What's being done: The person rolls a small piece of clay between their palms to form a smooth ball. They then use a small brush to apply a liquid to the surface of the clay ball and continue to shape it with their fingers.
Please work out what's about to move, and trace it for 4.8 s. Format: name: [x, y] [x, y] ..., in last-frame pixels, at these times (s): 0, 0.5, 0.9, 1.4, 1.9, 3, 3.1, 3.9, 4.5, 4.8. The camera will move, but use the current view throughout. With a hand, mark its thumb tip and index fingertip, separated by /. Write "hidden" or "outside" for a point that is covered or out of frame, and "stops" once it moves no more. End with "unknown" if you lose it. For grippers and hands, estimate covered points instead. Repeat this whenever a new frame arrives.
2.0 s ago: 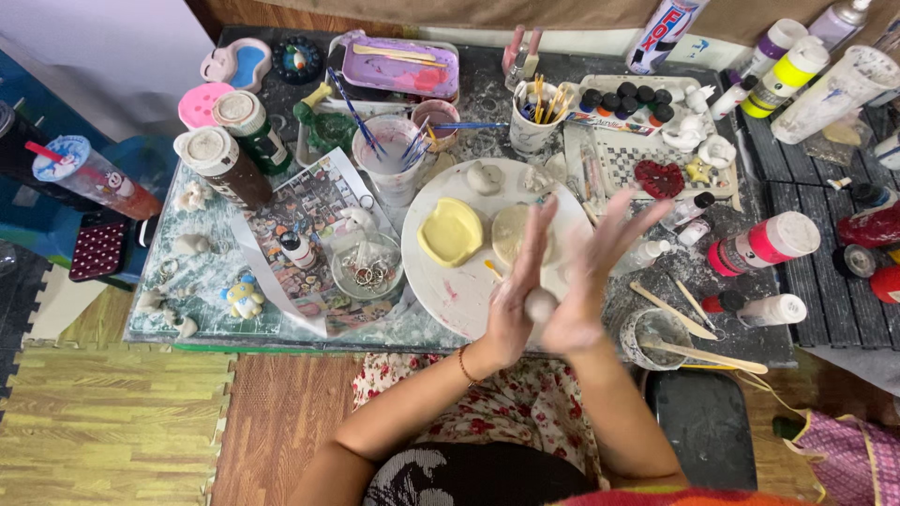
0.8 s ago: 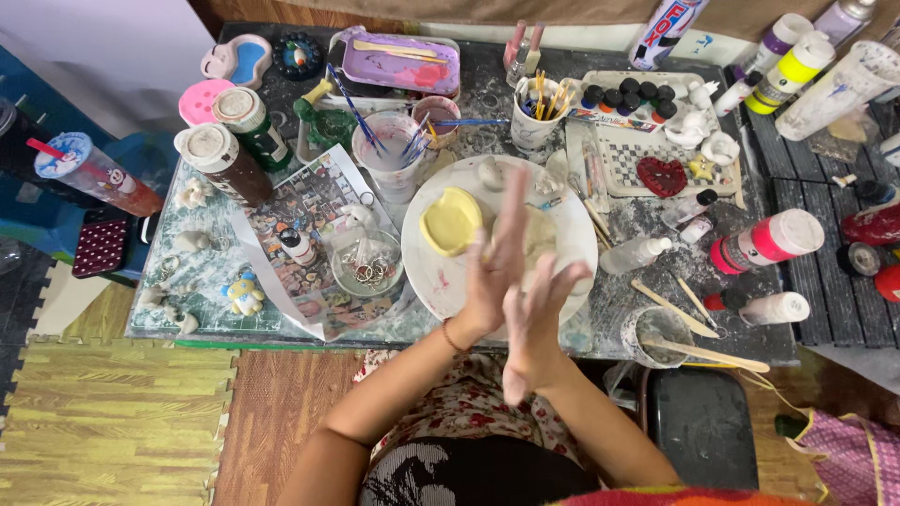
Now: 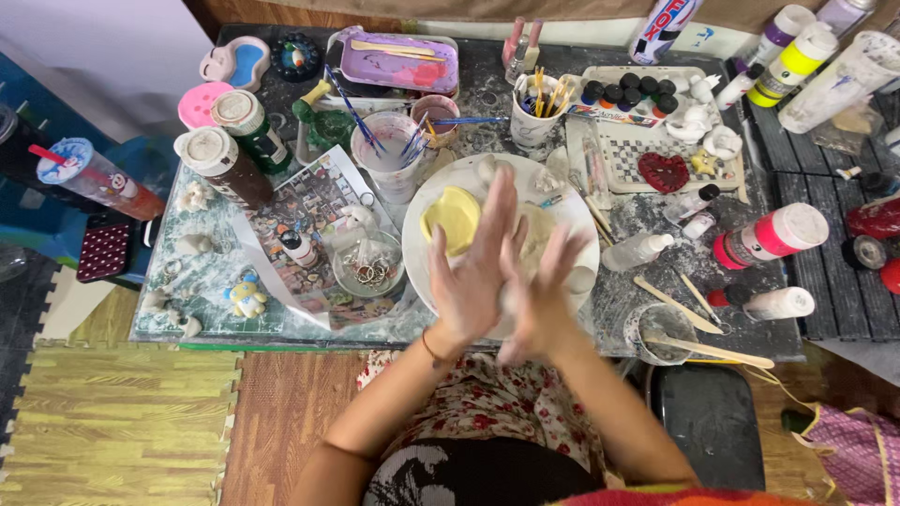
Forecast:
grey clay ball: hidden [499, 308] [496, 301] [507, 304] hidden [529, 328] [533, 327] [527, 335] [519, 324] [499, 314]
left hand: [441, 236]/[498, 184] [451, 231]/[495, 166] [438, 259]/[474, 178] [466, 266]/[489, 184] [499, 226]/[533, 169] [509, 268]/[567, 262] [515, 283]/[561, 273] [530, 348]/[532, 289] [473, 279]/[521, 247] [456, 280]/[506, 255]
right hand: [489, 359]/[508, 231] [461, 433]/[495, 317] [491, 385]/[522, 245] [540, 406]/[540, 269] [526, 422]/[522, 283] [512, 346]/[538, 308] [513, 346]/[547, 312] [511, 349]/[523, 313] [500, 314]/[521, 227] [491, 304]/[488, 218]

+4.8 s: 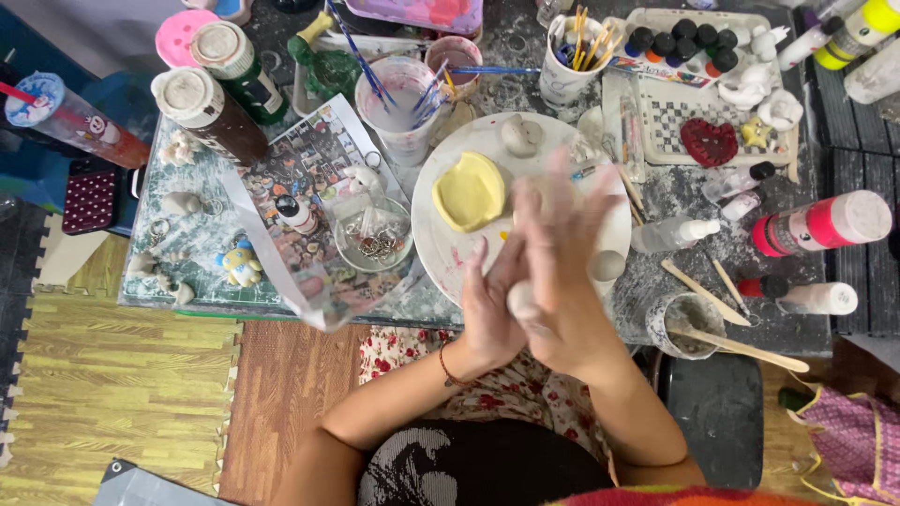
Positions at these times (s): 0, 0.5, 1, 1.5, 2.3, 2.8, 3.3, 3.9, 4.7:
grey clay ball: [523, 299] [524, 298] [531, 304] [537, 303] [529, 318] [547, 328] hidden hidden [537, 312]
left hand: [476, 252]/[533, 225] [472, 223]/[546, 197] [493, 219]/[566, 194] [549, 303]/[577, 235] [507, 240]/[572, 215] [507, 249]/[568, 219] [512, 264]/[560, 224] [499, 254]/[557, 219] [496, 241]/[557, 196]
right hand: [522, 301]/[527, 194] [525, 324]/[532, 247] [497, 325]/[539, 262] [524, 322]/[542, 274] [544, 331]/[527, 297] [564, 308]/[550, 309] [529, 281]/[570, 188] [497, 269]/[505, 205] [517, 339]/[539, 285]

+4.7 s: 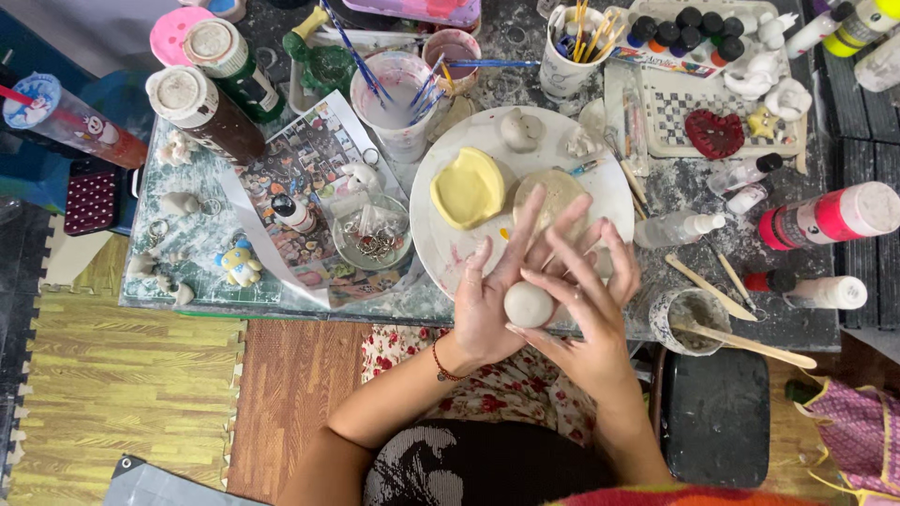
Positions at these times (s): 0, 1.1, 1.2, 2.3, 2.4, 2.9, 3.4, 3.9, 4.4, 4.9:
grey clay ball: [529, 304] [540, 324] [518, 305] [522, 293] [515, 290] [522, 286] [522, 296] [510, 303] [505, 275] [498, 267]
left hand: [484, 233]/[546, 185] [489, 243]/[573, 223] [495, 229]/[575, 216] [467, 231]/[535, 182] [452, 224]/[523, 176] [472, 220]/[532, 177] [455, 248]/[495, 193] [456, 229]/[524, 185] [501, 288]/[504, 243] [501, 298]/[496, 243]
right hand: [511, 331]/[531, 277] [516, 345]/[540, 292] [510, 346]/[525, 278] [571, 265]/[552, 199] [532, 291]/[534, 234] [618, 328]/[608, 230] [558, 253]/[475, 215] [497, 342]/[517, 279] [504, 305]/[526, 264] [534, 284]/[552, 272]

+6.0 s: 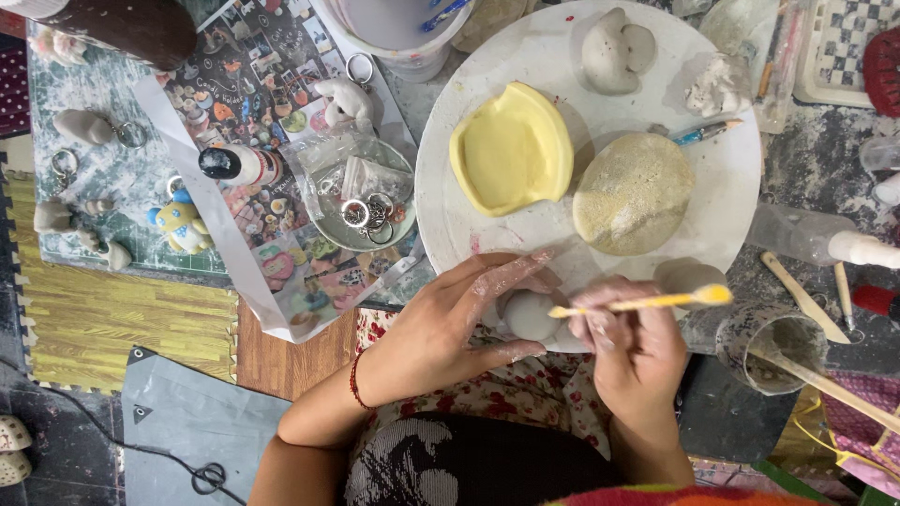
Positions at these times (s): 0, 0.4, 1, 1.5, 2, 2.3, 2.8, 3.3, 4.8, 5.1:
grey clay ball: [530, 313] [528, 307] [568, 403] [603, 417] [578, 398] [565, 389] [590, 384] [574, 384] [568, 383] [571, 412]
small yellow-tipped brush tool: [640, 302] [638, 357] outside [679, 396] [507, 333] [616, 420] [656, 385] outside hidden [655, 395]
left hand: [534, 357]/[538, 261] [534, 347]/[536, 279] [492, 307]/[615, 223] [495, 296]/[583, 225] [537, 310]/[622, 236] [526, 278]/[594, 243] [555, 289]/[647, 234] [512, 259]/[641, 247] [525, 281]/[625, 222] [525, 281]/[618, 241]
right hand: [598, 319]/[596, 307] [593, 342]/[600, 317] [692, 457]/[737, 431] [654, 395]/[607, 369] [474, 342]/[509, 281] [526, 395]/[530, 282] [691, 347]/[730, 282] [574, 485]/[617, 373] [600, 410]/[618, 382] [667, 380]/[623, 334]

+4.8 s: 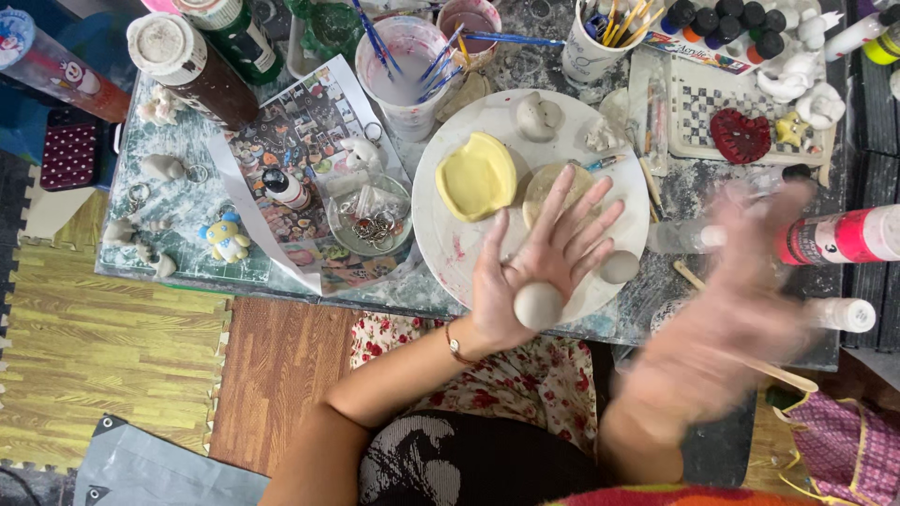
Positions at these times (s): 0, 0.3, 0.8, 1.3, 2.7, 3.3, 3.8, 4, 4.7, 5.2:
grey clay ball: [539, 305] [540, 319] [563, 327] [588, 327] [561, 300] stops
small yellow-tipped brush tool: hidden [585, 258] [619, 285] [646, 308] [611, 334] [602, 333] [617, 346] [604, 336] [611, 335] [614, 332]
left hand: [502, 219]/[571, 185] [504, 234]/[573, 212] [501, 233]/[567, 196] [463, 271]/[508, 221] [484, 279]/[505, 261] [491, 283]/[509, 264] [495, 282]/[510, 262] [497, 283]/[512, 264] [510, 287]/[526, 267] [547, 310]/[563, 278]
right hand: [555, 286]/[569, 277] [585, 232]/[565, 231] [622, 283]/[580, 253] [663, 293]/[614, 295] [549, 327]/[603, 328] [547, 314]/[597, 326] [537, 330]/[600, 327] [541, 318]/[593, 322] [548, 320]/[602, 326] [550, 315]/[603, 319]

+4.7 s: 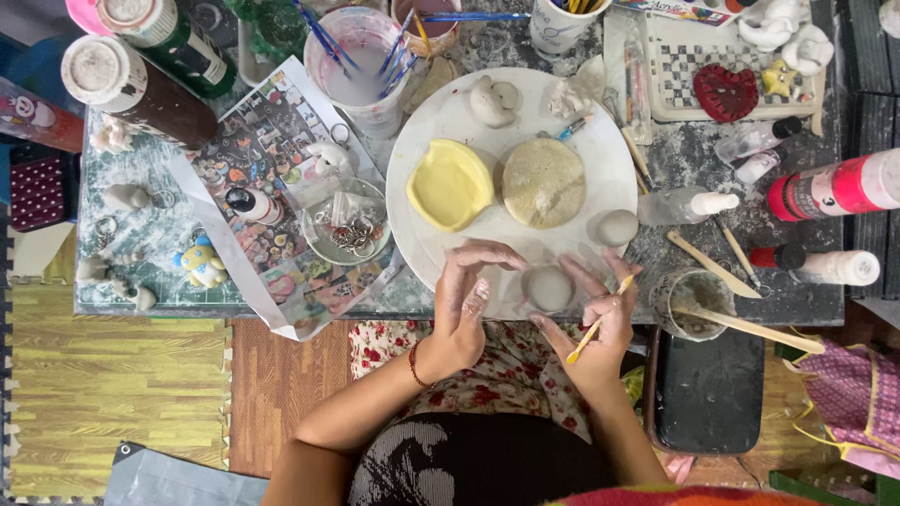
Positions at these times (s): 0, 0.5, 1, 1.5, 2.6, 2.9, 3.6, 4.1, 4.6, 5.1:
grey clay ball: [548, 287] [548, 287] [541, 289] [534, 290] [569, 301] [553, 286] hidden hidden hidden [557, 288]
small yellow-tipped brush tool: [600, 319] [603, 315] [593, 323] [592, 321] [623, 346] [612, 328] [629, 344] [605, 338] [614, 339] [603, 321]
left hand: [487, 282]/[503, 259] [528, 302]/[543, 267] [548, 342]/[568, 282] [526, 317]/[535, 256] [499, 294]/[507, 249] [498, 297]/[506, 254] [559, 350]/[583, 293] [551, 342]/[569, 288] [547, 323]/[574, 274] [514, 306]/[547, 247]
right hand: [535, 309]/[590, 311] [537, 302]/[591, 303] [528, 322]/[585, 312] [527, 316]/[580, 312] [541, 317]/[602, 312] [531, 314]/[593, 317] [564, 320]/[608, 320] [571, 327]/[584, 295] [587, 325]/[597, 288] [535, 310]/[587, 270]

